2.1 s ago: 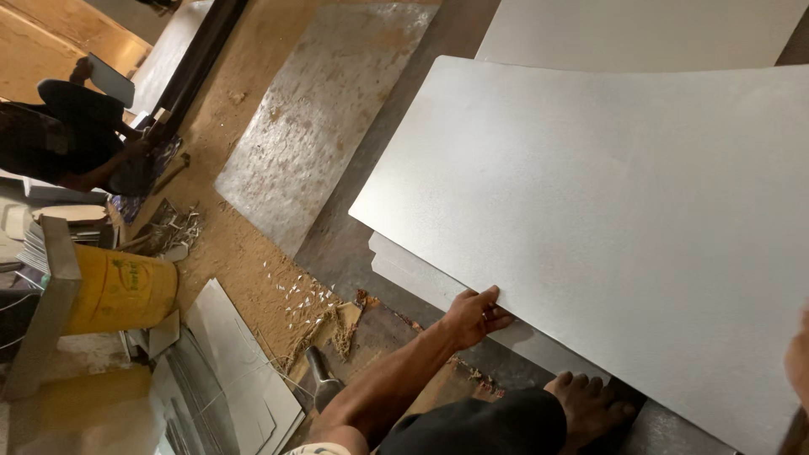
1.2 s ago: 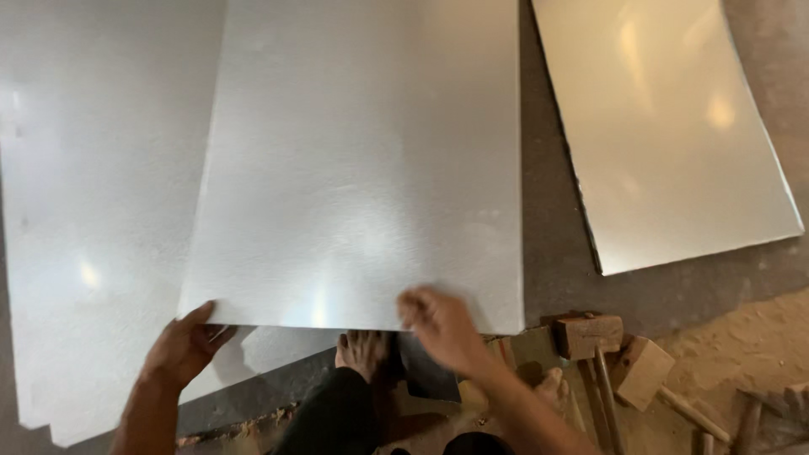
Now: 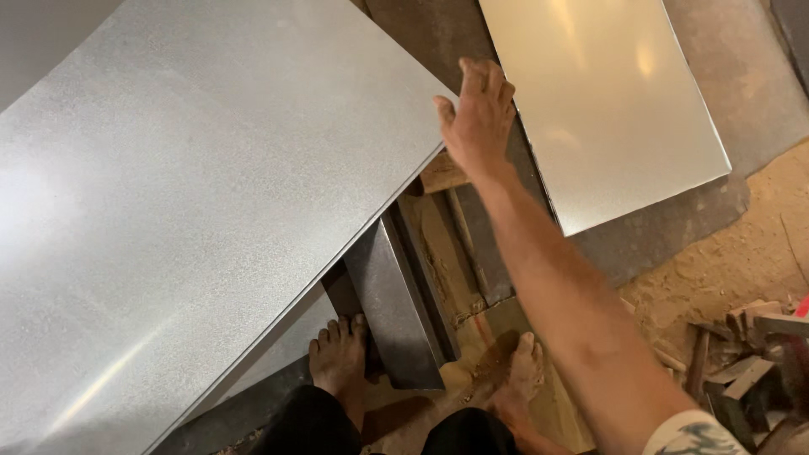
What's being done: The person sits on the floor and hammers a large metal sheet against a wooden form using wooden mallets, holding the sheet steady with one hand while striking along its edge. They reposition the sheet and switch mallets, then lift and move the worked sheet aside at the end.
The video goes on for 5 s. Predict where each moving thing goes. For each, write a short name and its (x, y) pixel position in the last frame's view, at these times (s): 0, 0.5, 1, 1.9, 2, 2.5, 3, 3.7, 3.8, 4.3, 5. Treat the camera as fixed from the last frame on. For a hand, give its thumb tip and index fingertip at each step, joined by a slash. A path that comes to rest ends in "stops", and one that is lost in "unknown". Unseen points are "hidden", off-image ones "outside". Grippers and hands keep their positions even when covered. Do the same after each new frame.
large silver metal sheet: (190, 190) (213, 175) (219, 200) (125, 179) (178, 170) (221, 186) (214, 194) (147, 210) (175, 215) (237, 196) (255, 232)
light wooden mallet: (444, 174) (444, 174) (444, 174) (444, 174) (444, 174) (444, 174) (444, 174) (444, 174) (444, 174) (444, 174) (492, 274)
left hand: (366, 373)/(352, 321) (372, 370)/(356, 316) (355, 367)/(328, 317) (39, 368)/(74, 371) (85, 362)/(116, 367) (126, 365)/(152, 373) (117, 371)/(146, 379) (90, 393)/(114, 410) (90, 377)/(94, 401) (378, 255)/(383, 239) (373, 254)/(382, 235)
right hand: (434, 101)/(456, 70) (444, 228)/(456, 209) (437, 242)/(445, 236) (336, 224)/(329, 122) (407, 242)/(398, 182) (442, 254)/(446, 233) (442, 240)/(442, 228) (403, 278)/(402, 275) (398, 283)/(398, 280) (406, 306)/(409, 304) (492, 349)/(497, 347)

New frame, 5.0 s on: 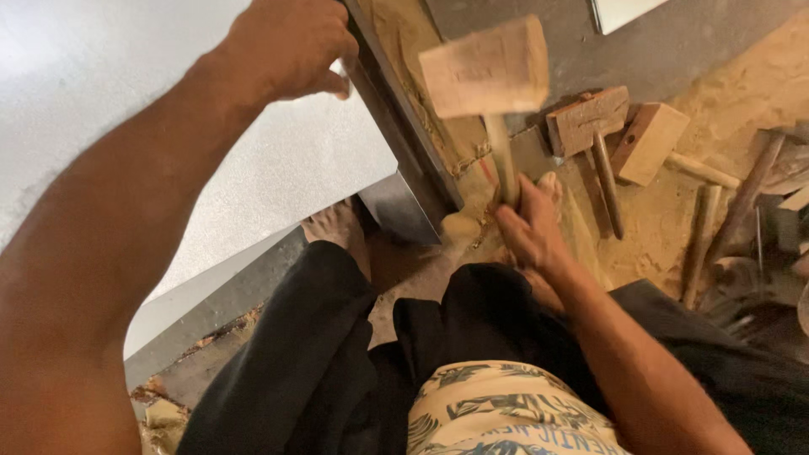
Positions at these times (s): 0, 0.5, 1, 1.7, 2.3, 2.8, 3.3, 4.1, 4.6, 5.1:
large silver metal sheet: (126, 88) (107, 88) (93, 85) (98, 73) (2, 141) stops
light wooden mallet: (490, 99) (466, 158) (626, 99) (589, 108) (465, 150) (380, 105) (368, 78) (439, 130) (453, 133) (320, 135)
left hand: (336, 98)/(344, 68) (339, 93)/(342, 65) (338, 92)/(348, 70) (333, 93)/(338, 71) (421, 173)/(442, 37) (406, 131)/(357, 17) (333, 40)/(296, 15) (442, 171)/(408, 57) (452, 178)/(421, 57) (325, 66)/(338, 49)
right hand: (495, 193)/(503, 190) (497, 236)/(496, 246) (551, 204)/(532, 225) (519, 188)/(512, 222) (499, 218)/(500, 272) (470, 233)/(480, 233) (442, 255)/(446, 239) (477, 204)/(466, 255) (496, 202)/(484, 258) (522, 229)/(531, 233)

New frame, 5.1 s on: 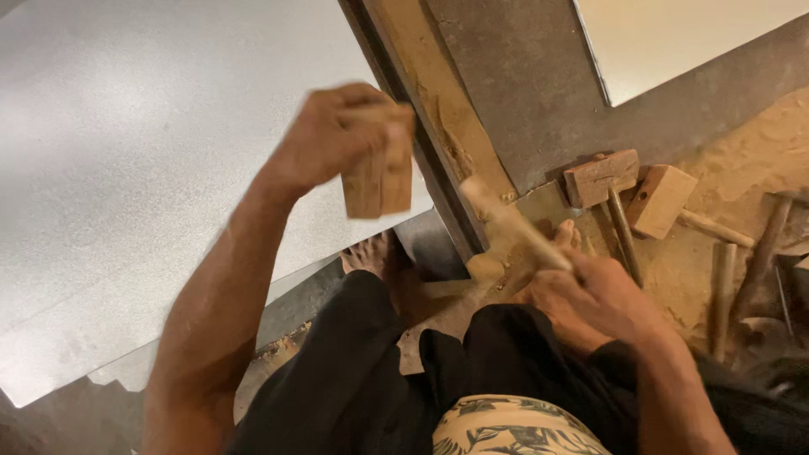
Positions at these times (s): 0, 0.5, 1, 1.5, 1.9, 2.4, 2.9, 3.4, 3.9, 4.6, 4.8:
light wooden mallet: (382, 177) (431, 139) (422, 145) (402, 207) (391, 203) (377, 195) (385, 220) (420, 177) (556, 162) (766, 171) (657, 163)
left hand: (389, 128)/(395, 117) (385, 127)/(408, 128) (383, 137)/(394, 113) (385, 139)/(456, 125) (359, 105)/(399, 140) (356, 89)/(344, 133) (435, 144)/(392, 170) (456, 118)/(440, 104) (717, 261)/(720, 220) (397, 94)/(390, 75) (387, 111)/(383, 90)
right hand: (541, 267)/(548, 271) (483, 255)/(496, 247) (474, 268)/(487, 274) (435, 285)/(444, 290) (457, 280)/(460, 316) (514, 260)/(520, 259) (519, 276)/(526, 253) (501, 252)/(508, 233) (494, 238)/(491, 229) (623, 168)/(634, 156) (536, 176)/(549, 165)

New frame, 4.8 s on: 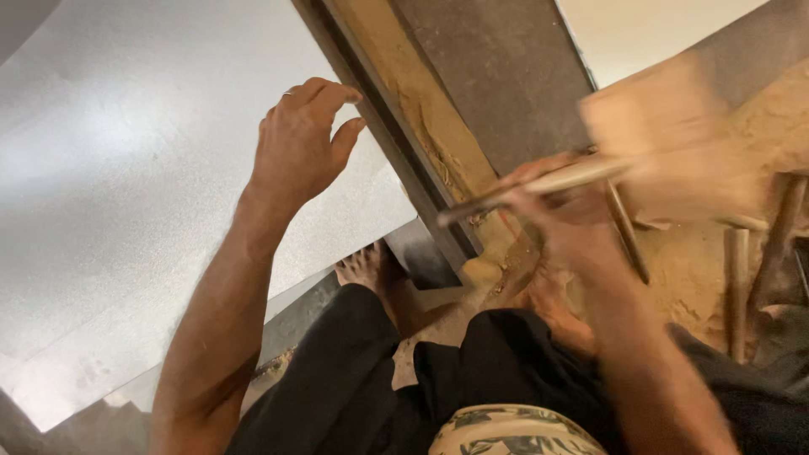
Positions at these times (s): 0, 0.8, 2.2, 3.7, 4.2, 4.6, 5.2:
large silver metal sheet: (171, 177) (163, 172) (95, 146) (47, 89) (30, 81) (31, 81) (40, 65)
light wooden mallet: (632, 158) (484, 104) outside outside outside outside outside
left hand: (361, 124)/(355, 104) (363, 130)/(331, 62) outside outside outside outside outside
right hand: (510, 180)/(522, 168) (508, 193)/(508, 226) (395, 27)/(400, 56) outside outside outside outside

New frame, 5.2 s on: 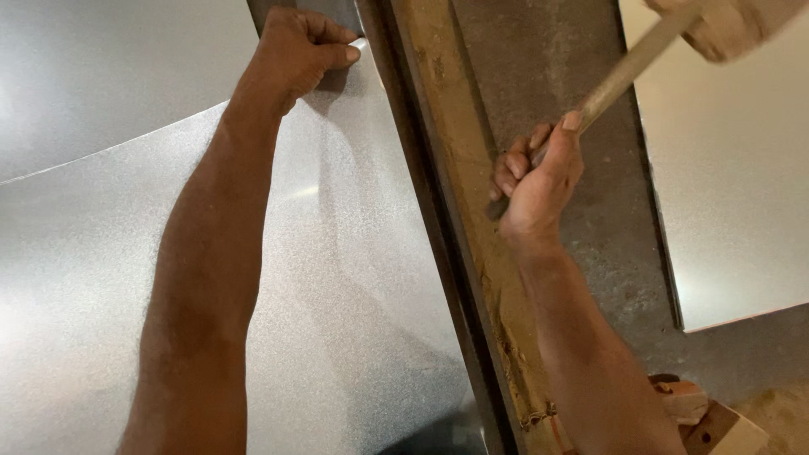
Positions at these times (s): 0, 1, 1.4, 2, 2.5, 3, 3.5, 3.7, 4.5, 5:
large silver metal sheet: (152, 297) (221, 332) (210, 361) (188, 348) (201, 350) (203, 347) (214, 349) (220, 350) (235, 345) (222, 356)
light wooden mallet: (683, 25) (545, 253) (638, 377) (442, 113) (447, 186) (544, 222) (580, 267) (540, 280) (541, 393) (511, 349)
left hand: (354, 52)/(350, 39) (449, 314)/(423, 220) (456, 316)/(428, 213) (449, 330)/(421, 229) (449, 325)/(421, 224) (449, 325)/(421, 221) (435, 324)/(408, 224) (434, 321)/(409, 223) (425, 322)/(411, 231) (439, 325)/(413, 228)
right hand: (536, 123)/(510, 157) (565, 325)/(559, 377) outside (483, 194)/(486, 200) (500, 250)/(499, 248) (528, 306)/(519, 301) (542, 356)/(534, 351) (539, 380)/(533, 379) outside (537, 430)/(548, 413)

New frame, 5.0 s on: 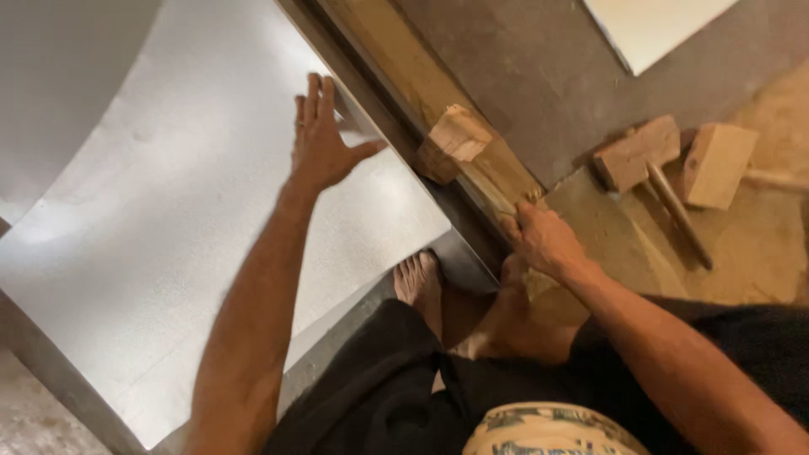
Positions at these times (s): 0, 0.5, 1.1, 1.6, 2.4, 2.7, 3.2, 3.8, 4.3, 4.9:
large silver metal sheet: (215, 221) (192, 222) (190, 213) (191, 211) (208, 215) (206, 212) (207, 213) (217, 207) (219, 204) (225, 206)
light wooden mallet: (460, 154) outside outside outside outside outside (357, 11) (391, 53) (447, 10) (573, 49)
right hand: (504, 208)/(519, 198) outside outside outside (382, 0)/(385, 37) outside/(407, 37) (416, 44)/(419, 76) (450, 100)/(451, 101) (453, 77)/(452, 111) (509, 124)/(495, 153)

